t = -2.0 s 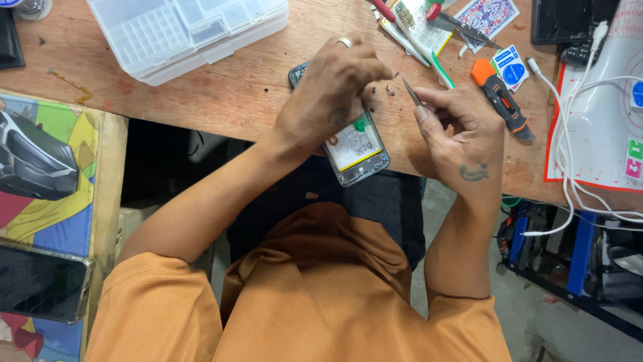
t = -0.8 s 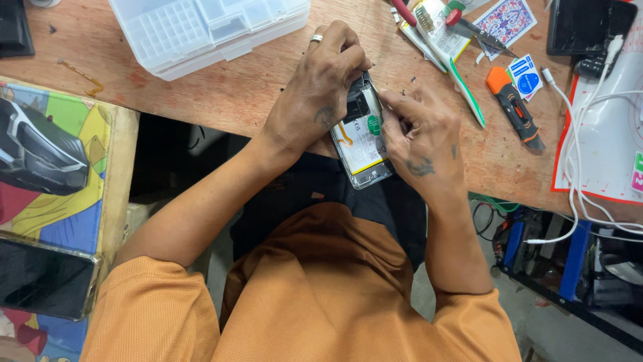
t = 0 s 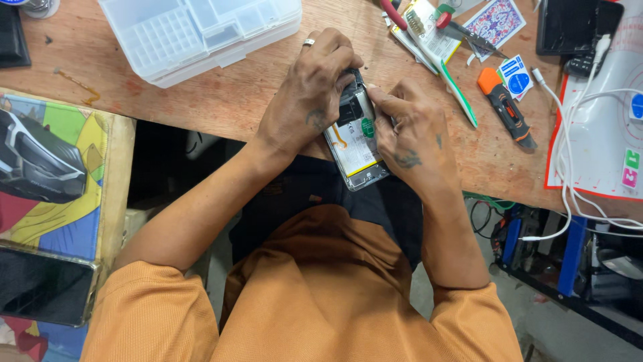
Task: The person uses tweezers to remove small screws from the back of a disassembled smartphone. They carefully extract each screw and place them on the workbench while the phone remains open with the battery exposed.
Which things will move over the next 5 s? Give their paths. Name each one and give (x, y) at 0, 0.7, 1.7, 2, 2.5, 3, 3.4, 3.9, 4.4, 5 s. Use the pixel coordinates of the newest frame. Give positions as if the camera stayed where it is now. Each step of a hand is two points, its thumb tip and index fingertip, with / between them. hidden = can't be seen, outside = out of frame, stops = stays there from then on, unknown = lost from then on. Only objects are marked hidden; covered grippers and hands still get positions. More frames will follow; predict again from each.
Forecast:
opened smartphone with exposed battery: (352, 130) (352, 128) (354, 128) (352, 130) (351, 133) (351, 133) (351, 129) (364, 141) stops
metal tweezers: (370, 97) (370, 96) (373, 97) (375, 97) (384, 99) (366, 113) (365, 113) (419, 100) (431, 96) (431, 95)
left hand: (352, 76)/(359, 64) (348, 71)/(352, 74) (368, 90)/(355, 75) (364, 82)/(358, 78) (362, 73)/(357, 75) (354, 69)/(352, 64) (354, 46)/(344, 54) (372, 64)/(379, 57) (406, 60)/(394, 64) (395, 87)/(410, 69)
right hand: (377, 113)/(366, 89) (373, 105)/(366, 82) (373, 100)/(372, 78) (378, 104)/(375, 83) (389, 108)/(385, 85) (371, 126)/(367, 104) (372, 127)/(367, 105) (419, 114)/(422, 93) (430, 111)/(432, 93) (431, 110)/(434, 89)

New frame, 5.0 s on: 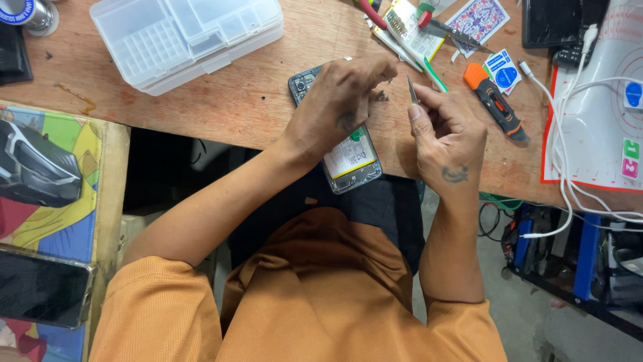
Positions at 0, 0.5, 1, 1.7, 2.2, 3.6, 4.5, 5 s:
opened smartphone with exposed battery: (345, 143) (335, 125) (331, 126) (333, 127) (332, 126) (337, 130) (336, 124) (347, 141)
metal tweezers: (413, 93) (366, 99) (349, 89) (348, 87) (348, 85) (353, 111) (356, 112) (419, 101)
left hand: (376, 87)/(388, 69) (327, 66)/(337, 55) (330, 76)/(335, 58) (333, 76)/(336, 57) (329, 75)/(334, 58) (339, 66)/(346, 54) (344, 27)/(333, 44) (375, 89)/(396, 82)
right hand: (413, 108)/(415, 87) (374, 113)/(373, 96) (358, 102)/(353, 89) (355, 98)/(350, 86) (353, 94)/(351, 76) (361, 129)/(360, 110) (364, 128)/(365, 110) (419, 116)/(424, 94)

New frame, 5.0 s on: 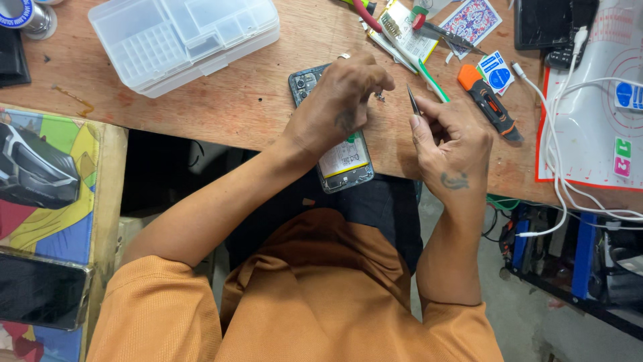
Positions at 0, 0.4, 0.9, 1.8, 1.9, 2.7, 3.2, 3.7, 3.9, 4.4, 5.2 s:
opened smartphone with exposed battery: (340, 144) (340, 144) (340, 144) (326, 126) (327, 127) (329, 126) (326, 126) (327, 128) (330, 135) (330, 135) (318, 111)
metal tweezers: (414, 103) (419, 102) (393, 101) (345, 81) (345, 82) (341, 74) (346, 70) (361, 80) (373, 98) (406, 107) (391, 77)
left hand: (370, 91)/(391, 84) (401, 95)/(394, 72) (358, 61)/(360, 59) (326, 80)/(330, 62) (324, 81)/(330, 62) (322, 78)/(328, 59) (327, 70)/(325, 55) (330, 64)/(340, 50) (361, 85)/(354, 82) (376, 84)/(358, 85) (355, 181)/(354, 86)
right hand: (415, 117)/(419, 96) (419, 117)/(424, 92) (396, 116)/(400, 95) (352, 96)/(346, 79) (351, 98)/(345, 82) (343, 85)/(341, 67) (350, 80)/(348, 62) (368, 92)/(366, 75) (377, 108)/(373, 88) (408, 121)/(411, 100) (391, 84)/(388, 67)

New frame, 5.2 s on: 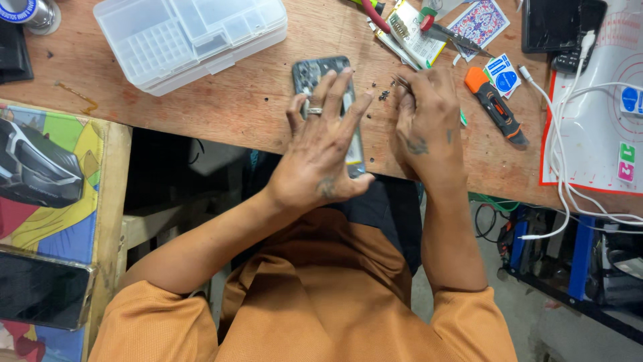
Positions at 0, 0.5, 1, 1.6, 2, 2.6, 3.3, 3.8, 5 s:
opened smartphone with exposed battery: (330, 117) (310, 88) (312, 84) (310, 83) (321, 88) (365, 128) (359, 129) (357, 128) (337, 133)
metal tweezers: (404, 82) (380, 117) (356, 152) (348, 179) (380, 154) (391, 89) (377, 82) (376, 79) (382, 79)
left hand: (364, 186)/(366, 91) (335, 158)/(332, 72) (335, 154)/(326, 67) (332, 156)/(321, 70) (348, 159)/(337, 72) (391, 118)/(350, 61) (387, 137)/(354, 62) (388, 139)/(355, 69) (357, 139)/(350, 73)
right hand: (403, 89)/(401, 72) (383, 157)/(366, 140) (373, 153)/(351, 125) (364, 176)/(340, 154) (395, 167)/(368, 136) (395, 93)/(395, 83) (378, 91)/(380, 79) (376, 90)/(379, 85) (388, 83)/(387, 76)

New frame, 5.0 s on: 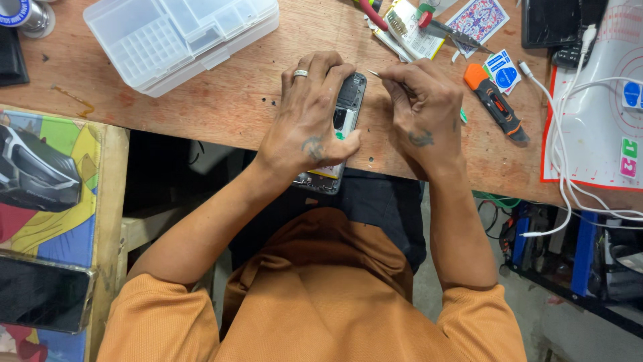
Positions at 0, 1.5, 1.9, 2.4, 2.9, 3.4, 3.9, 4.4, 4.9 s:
opened smartphone with exposed battery: (335, 131) (343, 147) (336, 148) (339, 144) (338, 145) (326, 143) (319, 150) (325, 154) (324, 154)
metal tweezers: (379, 75) (380, 88) (391, 91) (391, 90) (377, 83) (369, 82) (365, 81) (376, 93) (382, 89)
left hand: (354, 137)/(346, 70) (360, 67)/(354, 65) (370, 78)/(365, 76) (346, 71)/(355, 65) (356, 63)/(351, 60) (329, 93)/(347, 77) (336, 83)/(347, 68) (344, 89)/(354, 88) (359, 82)/(356, 84)
right hand: (385, 79)/(384, 72) (385, 96)/(388, 89) (395, 97)/(396, 86) (395, 96)/(396, 85) (385, 90)/(386, 82) (382, 87)/(379, 84) (377, 89)/(373, 81) (382, 96)/(382, 90) (389, 94)/(389, 85)

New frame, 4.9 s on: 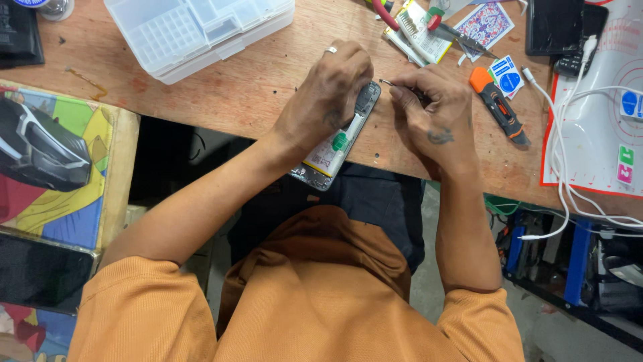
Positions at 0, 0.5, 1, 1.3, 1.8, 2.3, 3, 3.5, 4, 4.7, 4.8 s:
opened smartphone with exposed battery: (337, 135) (334, 153) (334, 153) (334, 153) (334, 153) (334, 153) (335, 113) (331, 110) (323, 112) (339, 122) (338, 123)
metal tweezers: (390, 84) (399, 93) (393, 99) (388, 103) (409, 94) (389, 100) (382, 99) (377, 91) (375, 91) (391, 90) (396, 89)
left hand: (368, 76)/(365, 77) (393, 89)/(386, 88) (384, 94)/(374, 87) (383, 100)/(364, 100) (335, 46)/(312, 74) (317, 66)/(316, 42) (375, 127)/(354, 70) (372, 123)/(351, 67) (367, 125)/(349, 76) (372, 124)/(351, 75) (372, 127)/(352, 74)
right hand: (396, 90)/(397, 82) (399, 97)/(399, 85) (397, 105)/(400, 92) (392, 110)/(396, 97) (413, 102)/(418, 90) (395, 110)/(394, 96) (387, 112)/(388, 99) (379, 104)/(375, 89) (381, 103)/(377, 83) (397, 101)/(394, 84) (403, 93)/(402, 88)

